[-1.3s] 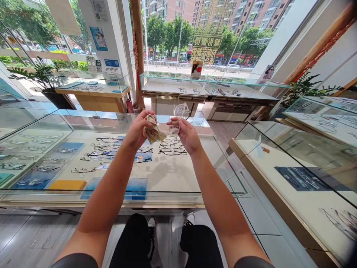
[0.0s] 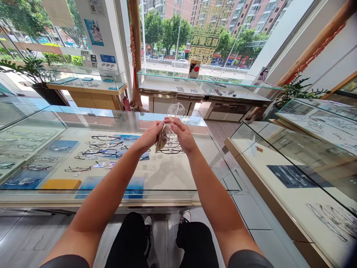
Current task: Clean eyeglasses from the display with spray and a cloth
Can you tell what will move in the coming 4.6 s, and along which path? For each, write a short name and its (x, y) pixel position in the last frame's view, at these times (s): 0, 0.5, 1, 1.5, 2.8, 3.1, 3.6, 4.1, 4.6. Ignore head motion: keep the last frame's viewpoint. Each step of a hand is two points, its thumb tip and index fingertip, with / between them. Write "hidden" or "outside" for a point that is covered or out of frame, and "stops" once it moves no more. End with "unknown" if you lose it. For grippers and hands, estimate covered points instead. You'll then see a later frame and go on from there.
beige cleaning cloth: (162, 138) (164, 138) (164, 139) (166, 138) (164, 138) (164, 138) (166, 136) (167, 132) (167, 135)
left hand: (166, 120)/(165, 126) (170, 124)/(172, 130) (171, 123)/(170, 132) (173, 129)/(174, 133) (171, 124)/(169, 132) (172, 127)/(171, 131) (174, 132)/(174, 131) (176, 129)/(173, 129) (171, 123)/(171, 131)

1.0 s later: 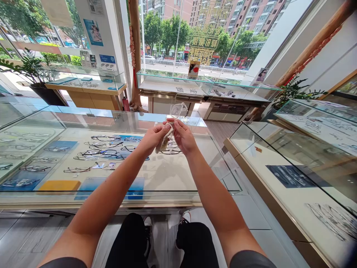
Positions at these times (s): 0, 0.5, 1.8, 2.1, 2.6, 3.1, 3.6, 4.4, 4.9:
clear-framed eyeglasses: (176, 115) (177, 114) (174, 115) (177, 115) (176, 114) (173, 113) (173, 115) (168, 122) (168, 125)
beige cleaning cloth: (165, 139) (167, 139) (165, 138) (164, 139) (167, 137) (167, 133) (167, 136) (162, 130) (162, 129)
left hand: (172, 124)/(170, 132) (174, 129)/(175, 133) (172, 124)/(170, 132) (172, 127)/(172, 132) (174, 133)/(174, 131) (177, 130)/(174, 130) (172, 124)/(171, 131) (165, 119)/(166, 124) (170, 126)/(168, 123)
right hand: (175, 121)/(168, 121) (176, 120)/(168, 120) (173, 122)/(165, 121) (175, 121)/(167, 120) (175, 121)/(167, 119) (174, 121)/(165, 120) (172, 121)/(164, 123) (169, 126)/(163, 130) (170, 126)/(165, 134)

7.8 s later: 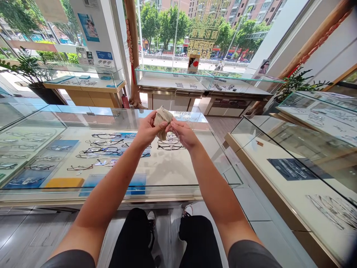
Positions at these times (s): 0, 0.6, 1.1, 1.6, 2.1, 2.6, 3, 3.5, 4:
clear-framed eyeglasses: (171, 135) (169, 134) (172, 125) (175, 117) (175, 118) (173, 119) (174, 120) (173, 121) (174, 129)
beige cleaning cloth: (162, 122) (161, 122) (156, 123) (151, 123) (150, 124) (155, 127) (155, 127) (155, 128) (160, 128)
left hand: (170, 123)/(166, 116) (165, 117)/(165, 116) (159, 109)/(161, 119) (150, 107)/(153, 110) (159, 113)/(151, 116) (162, 122)/(155, 113) (162, 121)/(155, 111) (158, 123)/(155, 104) (172, 131)/(171, 109)
right hand: (170, 121)/(166, 131) (168, 121)/(165, 131) (164, 124)/(160, 134) (179, 114)/(174, 125) (179, 116)/(174, 128) (177, 118)/(173, 128) (175, 119)/(171, 130) (175, 119)/(171, 131) (174, 122)/(173, 135)

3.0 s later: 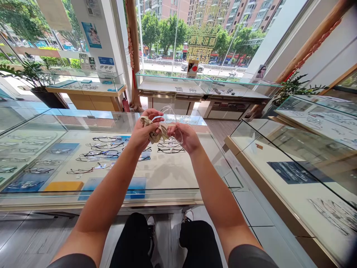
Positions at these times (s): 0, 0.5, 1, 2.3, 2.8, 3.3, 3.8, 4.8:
clear-framed eyeglasses: (173, 124) (173, 124) (174, 132) (164, 75) (167, 71) (165, 69) (166, 68) (169, 65)
beige cleaning cloth: (156, 131) (155, 131) (161, 132) (123, 83) (125, 82) (123, 81) stops
left hand: (162, 125)/(156, 115) (159, 126)/(155, 108) (172, 135)/(170, 113) (160, 86)/(135, 58) (157, 83)/(142, 60) (155, 84)/(137, 56) (151, 77)/(138, 59) (152, 78)/(138, 62)
right hand: (175, 122)/(171, 133) (175, 122)/(171, 134) (174, 126)/(173, 138) (176, 92)/(191, 61) (178, 85)/(194, 65) (179, 84)/(192, 67) (183, 81)/(194, 62) (187, 76)/(197, 55)

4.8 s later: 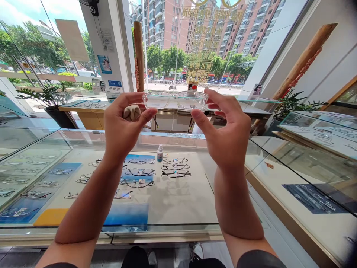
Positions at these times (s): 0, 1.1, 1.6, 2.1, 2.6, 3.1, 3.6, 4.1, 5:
clear-framed eyeglasses: (175, 100) (169, 102) (170, 100) (170, 100) (170, 100) (166, 100) (170, 98) (169, 100) (165, 101)
beige cleaning cloth: (132, 112) (129, 114) (128, 112) (127, 110) (127, 110) (124, 113) (127, 113) (136, 114) (134, 117)
left hand: (159, 111)/(146, 97) (157, 109)/(146, 93) (152, 109)/(145, 92) (155, 109)/(143, 92) (152, 108)/(142, 91) (155, 106)/(138, 89) (157, 107)/(141, 87) (163, 110)/(145, 88) (159, 109)/(131, 82)
right hand: (192, 110)/(200, 92) (187, 111)/(192, 102) (188, 111)/(194, 101) (186, 112)/(197, 102) (186, 112)/(197, 102) (186, 112)/(193, 102) (190, 112)/(201, 93) (188, 113)/(199, 91) (185, 115)/(191, 98)

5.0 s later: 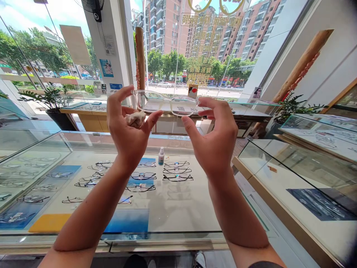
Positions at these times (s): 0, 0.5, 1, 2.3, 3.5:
clear-framed eyeglasses: (167, 103) (168, 104) (168, 102) (175, 109) (173, 124)
beige cleaning cloth: (136, 119) (137, 122) (135, 120) (144, 122) (150, 125)
left hand: (162, 111)/(133, 84) (162, 113)/(133, 87) (161, 114)/(133, 89) (168, 119)/(145, 93) (178, 132)/(161, 97)
right hand: (188, 118)/(194, 100) (188, 118)/(193, 100) (189, 118)/(198, 96) (214, 105)/(205, 104) (180, 122)/(180, 126)

